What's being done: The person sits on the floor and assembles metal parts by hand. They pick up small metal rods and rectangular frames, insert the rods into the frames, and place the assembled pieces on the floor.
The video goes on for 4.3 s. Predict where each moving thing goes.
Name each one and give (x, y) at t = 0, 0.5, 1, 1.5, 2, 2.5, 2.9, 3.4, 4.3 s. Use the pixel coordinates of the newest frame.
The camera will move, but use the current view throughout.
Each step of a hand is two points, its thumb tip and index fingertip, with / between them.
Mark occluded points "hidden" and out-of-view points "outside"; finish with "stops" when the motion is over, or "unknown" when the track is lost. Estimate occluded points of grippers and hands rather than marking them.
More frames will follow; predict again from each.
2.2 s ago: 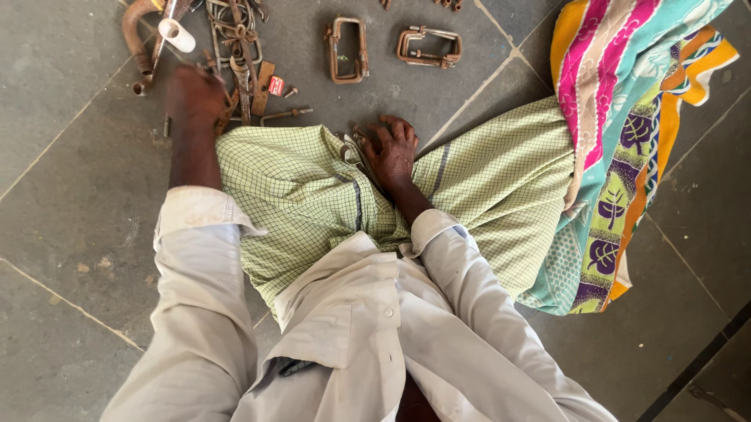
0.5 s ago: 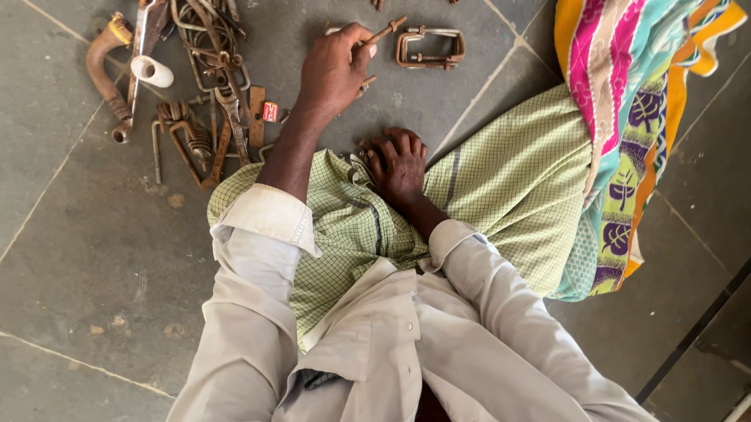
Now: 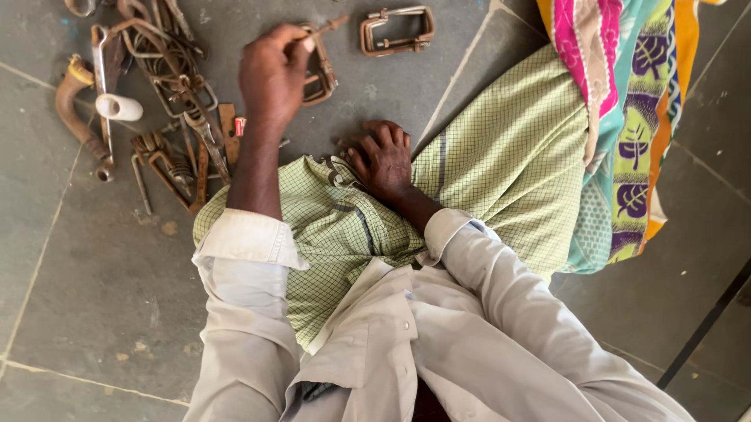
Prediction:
rusty U-bolt with nut: (315, 34) (270, 21) (358, 86) (381, 95) (385, 81) (383, 54) (374, 42) stops
left hand: (309, 44)/(309, 40) (270, 27)/(273, 21) (351, 85)/(354, 83) (377, 103)/(380, 93) (376, 70)/(379, 56) (375, 48)/(374, 38) (365, 46)/(364, 36) (367, 47)/(363, 36) (374, 47)/(366, 43)
right hand: (353, 153)/(356, 140) (353, 155)/(357, 141) (397, 114)/(403, 99) (421, 90)/(426, 76) (430, 83)/(434, 68) (435, 65)/(440, 54) (430, 55)/(432, 48) (426, 57)/(428, 51) (431, 65)/(440, 50)

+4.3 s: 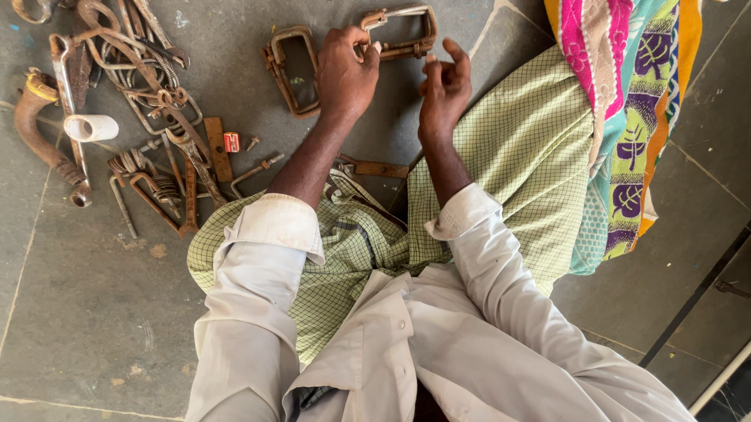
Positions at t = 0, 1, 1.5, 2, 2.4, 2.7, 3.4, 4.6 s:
curved rusty pipe with yellow collar: (25, 120) (25, 120) (25, 120) (25, 120) (25, 120) (25, 120) (44, 119) hidden
large open-ended spanner: hidden hidden hidden hidden outside outside (156, 26) (156, 26)
tangle of rusty clamps and tools: (146, 80) (146, 80) (146, 80) (146, 80) (146, 80) (127, 67) (161, 152) (161, 152)
left hand: (375, 46)/(365, 42) (322, 14)/(318, 18) outside unknown
right hand: (433, 63)/(442, 46) (365, 115)/(366, 108) (361, 118)/(362, 110) (359, 111)/(361, 105) stops

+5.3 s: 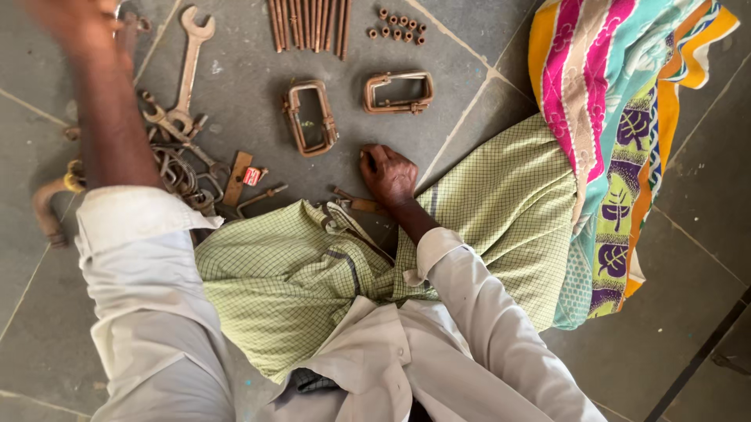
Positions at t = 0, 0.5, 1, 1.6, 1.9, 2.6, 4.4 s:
long rusty straight bolt: hidden hidden (253, 53) (236, 54) (239, 49) (243, 13) (259, 31)
left hand: outside (155, 36)/(144, 23) (250, 64)/(246, 51) (250, 63)/(241, 46) (250, 70)/(230, 49) (250, 46)/(234, 30) unknown

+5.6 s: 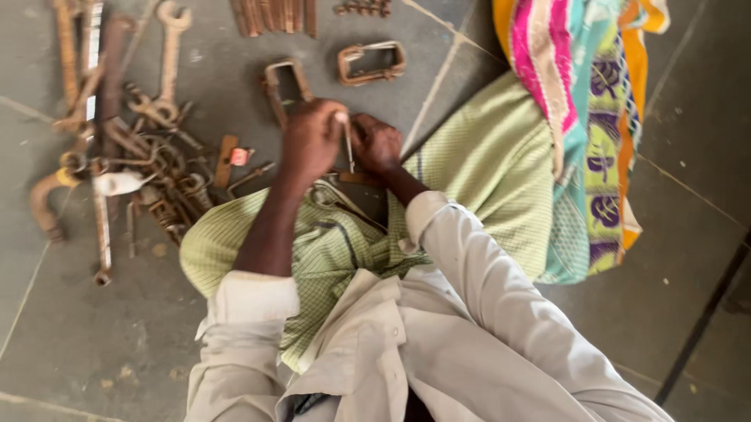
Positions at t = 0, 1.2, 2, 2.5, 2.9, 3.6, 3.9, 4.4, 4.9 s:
silvery rust-spotted U-bolt: (349, 138) (369, 127) (392, 59) (415, 50) (394, 41) (389, 35) (392, 35) (407, 31) (393, 42)
left hand: (342, 114)/(341, 112) (374, 133)/(367, 125) (353, 68)/(351, 43) (378, 96)/(374, 90) (352, 72)/(350, 56) (348, 63)/(347, 47) (346, 58)/(345, 46) (338, 66)/(335, 58) (352, 78)/(335, 47)
right hand: (350, 128)/(355, 123) (376, 139)/(377, 131) (396, 84)/(398, 66) (409, 63)/(426, 30) (410, 40)/(405, 30) (404, 45)/(401, 28) (402, 41)/(400, 31) (417, 25)/(410, 23) (402, 33)/(399, 31)

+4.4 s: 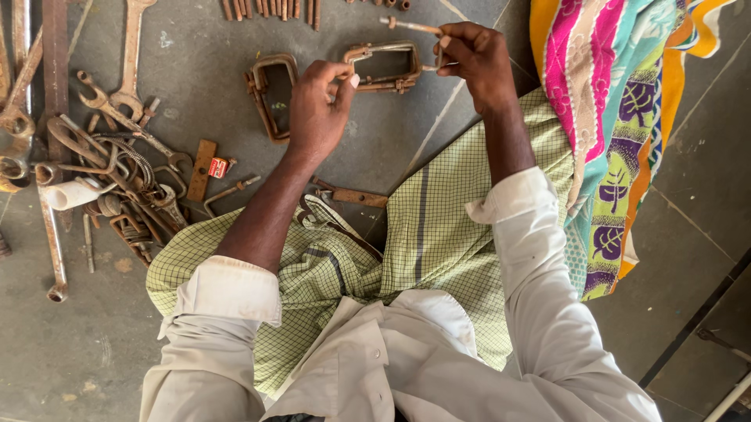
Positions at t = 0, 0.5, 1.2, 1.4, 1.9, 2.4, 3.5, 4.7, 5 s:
silvery rust-spotted U-bolt: (434, 41) (415, 47) (412, 50) (407, 49) (406, 49) (411, 33) (410, 47) (418, 33) (409, 42)
left hand: (353, 78)/(351, 67) (367, 89)/(351, 53) (370, 96)/(349, 51) (370, 96)/(350, 50) (372, 95)/(354, 56) (372, 93)/(355, 59) (372, 95)/(351, 52) (359, 83)/(348, 59) (360, 64)/(348, 54)
right hand: (446, 38)/(439, 32) (428, 40)/(424, 36) (425, 40)/(423, 41) (424, 44)/(423, 45) (405, 36)/(411, 31) (412, 24)/(416, 23) (414, 50)/(409, 37) (426, 27)/(421, 24) (417, 40)/(414, 32)

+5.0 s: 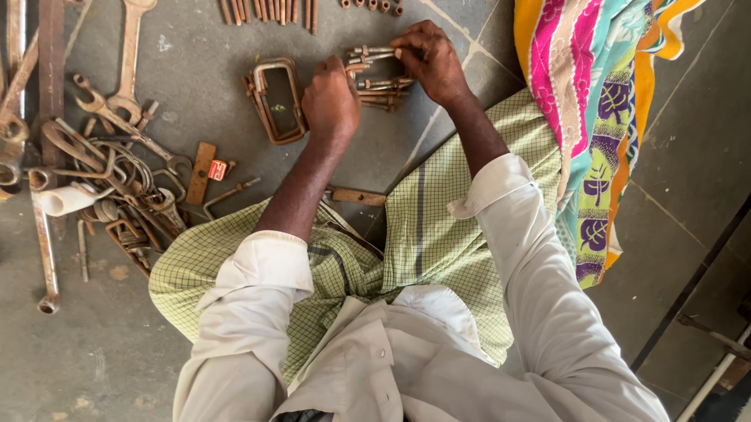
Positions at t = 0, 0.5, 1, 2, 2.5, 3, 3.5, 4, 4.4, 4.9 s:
left hand: (347, 75)/(335, 67) (352, 78)/(335, 60) (364, 107)/(357, 97) (383, 242)/(368, 242) (365, 240)/(366, 227) (384, 179)/(380, 167) (413, 167)/(413, 159) (412, 189)/(410, 179) (410, 199)/(405, 187) (412, 206)/(406, 192)
right hand: (400, 52)/(396, 45) (399, 58)/(394, 43) (412, 54)/(416, 28) (388, 214)/(387, 200) (406, 219)/(403, 215) (386, 170)/(380, 170) (423, 240)/(411, 229) (414, 198)/(406, 179) (400, 189)/(398, 184) (391, 183)/(393, 177)

